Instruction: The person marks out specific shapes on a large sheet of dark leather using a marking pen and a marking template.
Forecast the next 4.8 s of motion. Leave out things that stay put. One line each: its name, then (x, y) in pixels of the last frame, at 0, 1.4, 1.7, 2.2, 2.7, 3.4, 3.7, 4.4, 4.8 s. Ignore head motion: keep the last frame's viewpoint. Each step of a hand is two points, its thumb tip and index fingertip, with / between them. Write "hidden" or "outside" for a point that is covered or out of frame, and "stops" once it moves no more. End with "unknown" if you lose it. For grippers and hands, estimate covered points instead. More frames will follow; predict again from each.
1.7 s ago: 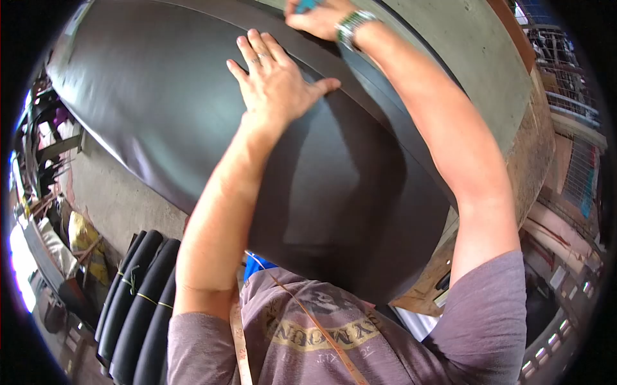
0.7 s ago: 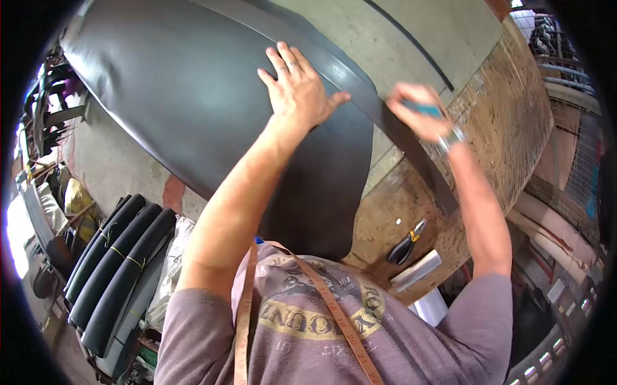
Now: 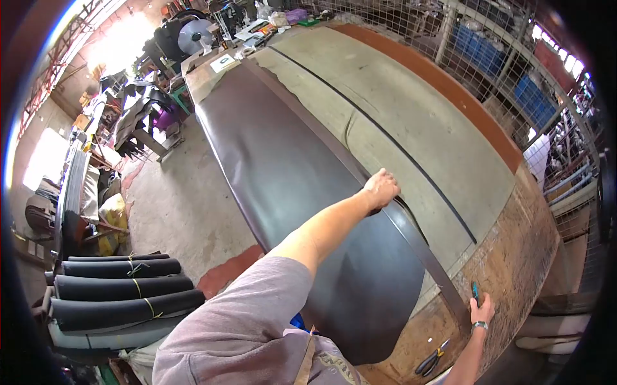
thin leather offcut strip: (405, 208) (273, 139) (271, 126) (279, 179) (281, 172) (173, 211) (109, 305) (167, 384) hidden
wavy-edged leather offcut strip: (270, 77) (270, 77) (270, 77) (272, 74) (268, 70) (192, 223) (115, 338) outside hidden
left hand: (385, 198)/(390, 192) (263, 112)/(255, 113) (265, 103)/(261, 107) (285, 90)/(287, 87) (280, 90)/(282, 88) (215, 202)/(215, 203) (192, 230)/(195, 230) (183, 258)/(189, 256) (188, 248)/(193, 247)
right hand: (475, 297)/(484, 295) (296, 184)/(285, 192) (287, 164)/(276, 173) (263, 213)/(256, 215) (259, 217)/(253, 216) (174, 226)/(181, 233) (104, 328)/(112, 340) outside/(164, 384) (161, 364)/(161, 368)

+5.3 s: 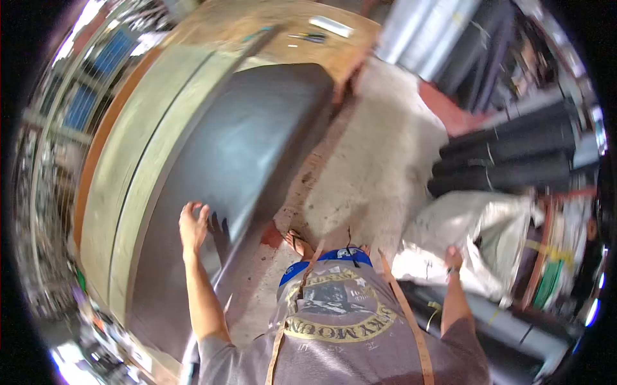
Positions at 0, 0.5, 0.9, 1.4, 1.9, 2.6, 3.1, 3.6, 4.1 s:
large dark leather sheet: (227, 178) (227, 178) (227, 178) (227, 178) (227, 178) (188, 254) (184, 251) (211, 275) (187, 193)
long metal straightedge template: (174, 154) (174, 154) (174, 154) (162, 192) (116, 178) (109, 190) (123, 187) (153, 164) (101, 122)
left hand: (206, 207)/(197, 203) (194, 206)/(181, 203) (189, 207)/(177, 207) (190, 207)/(177, 206) (191, 206)/(177, 207) (144, 237)/(130, 240) (137, 231)/(132, 231) (124, 211)/(125, 221) (195, 148)/(178, 145)
right hand: (449, 247)/(449, 248) (285, 143)/(285, 133) (231, 62)/(225, 57) (257, 52)/(246, 50) outside unknown

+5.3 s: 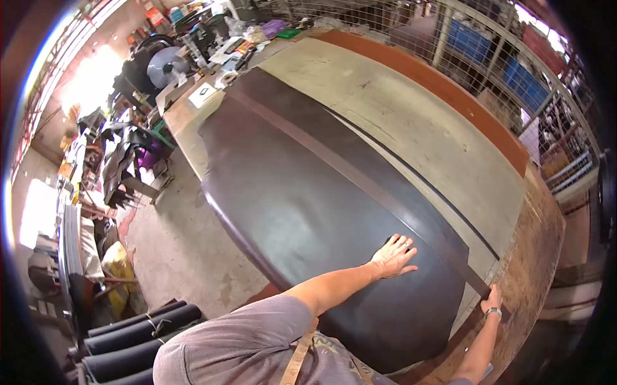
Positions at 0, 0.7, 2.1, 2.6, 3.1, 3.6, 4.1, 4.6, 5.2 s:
large dark leather sheet: (323, 217) (346, 241) (292, 187) (314, 190) (340, 207) (355, 211) (363, 208) (360, 208) (380, 247)
long metal straightedge template: (366, 183) (339, 214) stops
left hand: (415, 268)/(410, 251) (222, 211)/(219, 215) (223, 164)/(215, 156) (322, 141)/(324, 123) (346, 139)/(347, 118) (354, 135)/(357, 112) (359, 131)/(360, 108) (359, 130)/(358, 108) (382, 216)/(389, 191)
right hand: (486, 302)/(490, 289) (438, 318)/(454, 320) (407, 291)/(425, 292) (385, 206)/(405, 202) (464, 250)/(475, 264) (477, 245)/(477, 255) (479, 242)/(478, 253) (480, 242)/(486, 249) (467, 227)/(484, 237)

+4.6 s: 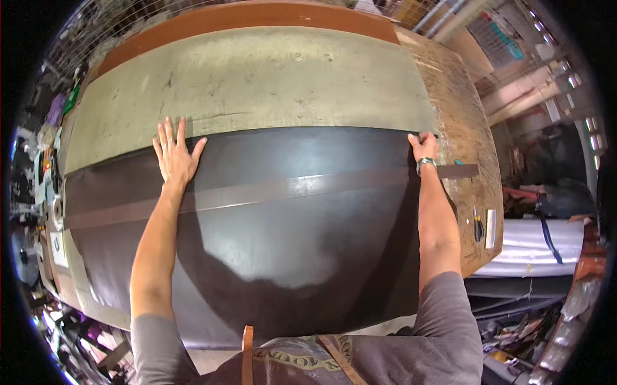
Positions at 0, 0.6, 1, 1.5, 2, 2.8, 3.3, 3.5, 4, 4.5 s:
large dark leather sheet: (284, 226) (342, 244) (342, 244) (342, 244) (342, 244) (165, 240) (143, 229) (139, 232) (142, 231) (267, 233)
left hand: (202, 140)/(181, 117) (310, 209)/(295, 180) (313, 218)/(290, 193) (310, 211)/(285, 190) (115, 244)/(97, 232) (81, 260)/(84, 266) (68, 186)/(65, 188) (68, 182)/(66, 187) (69, 180)/(67, 184) (110, 169)/(97, 162)
right hand: (410, 136)/(420, 137) (393, 137)/(413, 131) (391, 137)/(411, 130) (392, 134)/(412, 129) (273, 245)/(291, 225) (244, 263)/(263, 245) (125, 197)/(125, 174) (118, 195)/(116, 175) (118, 196)/(116, 176) (122, 193)/(122, 173)

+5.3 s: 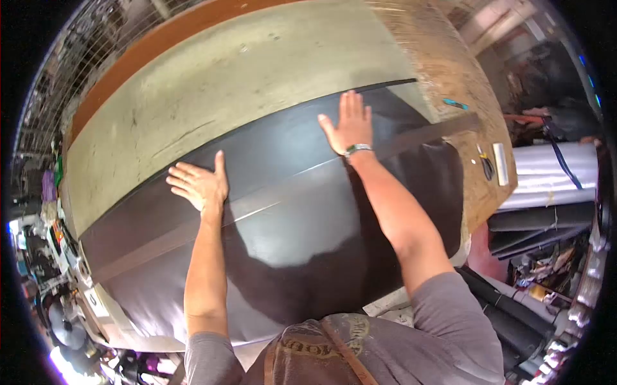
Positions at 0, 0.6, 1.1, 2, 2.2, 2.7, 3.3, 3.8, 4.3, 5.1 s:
large dark leather sheet: (284, 217) (284, 217) (284, 217) (357, 196) (355, 196) (338, 204) (357, 196) (345, 194) (195, 253) (195, 253)
left hand: (219, 154)/(176, 165) (345, 191)/(318, 165) (347, 183)/(320, 165) (428, 144)/(414, 129) (431, 146)/(416, 129) (433, 149)/(411, 131) (432, 148)/(411, 133) (430, 150)/(409, 132) (434, 148)/(418, 131) (445, 151)/(432, 131)
right hand: (322, 116)/(347, 93) (336, 109)/(366, 90) (346, 114)/(363, 92) (445, 149)/(444, 143) (443, 144)/(441, 143) (444, 141)/(445, 144) (433, 99)/(432, 95) (382, 93)/(385, 94) (455, 102)/(453, 98) (458, 85)/(451, 89)

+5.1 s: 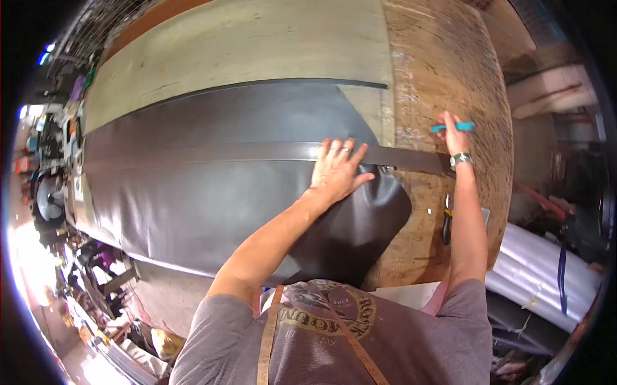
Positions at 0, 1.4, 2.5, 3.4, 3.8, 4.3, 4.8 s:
teal pen-like cutter: (454, 127) (129, 99) (79, 156) (86, 149) (102, 148) (135, 139) (196, 129)
left hand: (372, 178)/(365, 147) (91, 172)/(85, 172) (90, 172)/(83, 175) (95, 171)/(84, 173) (97, 170)/(84, 172) (129, 169)/(109, 170) (134, 167)/(114, 167)
right hand: (447, 111)/(440, 115) (112, 110)/(133, 110) (77, 168)/(81, 163) (87, 161)/(89, 157) (99, 163)/(101, 160) (101, 154)/(105, 150) (177, 149)/(184, 144)

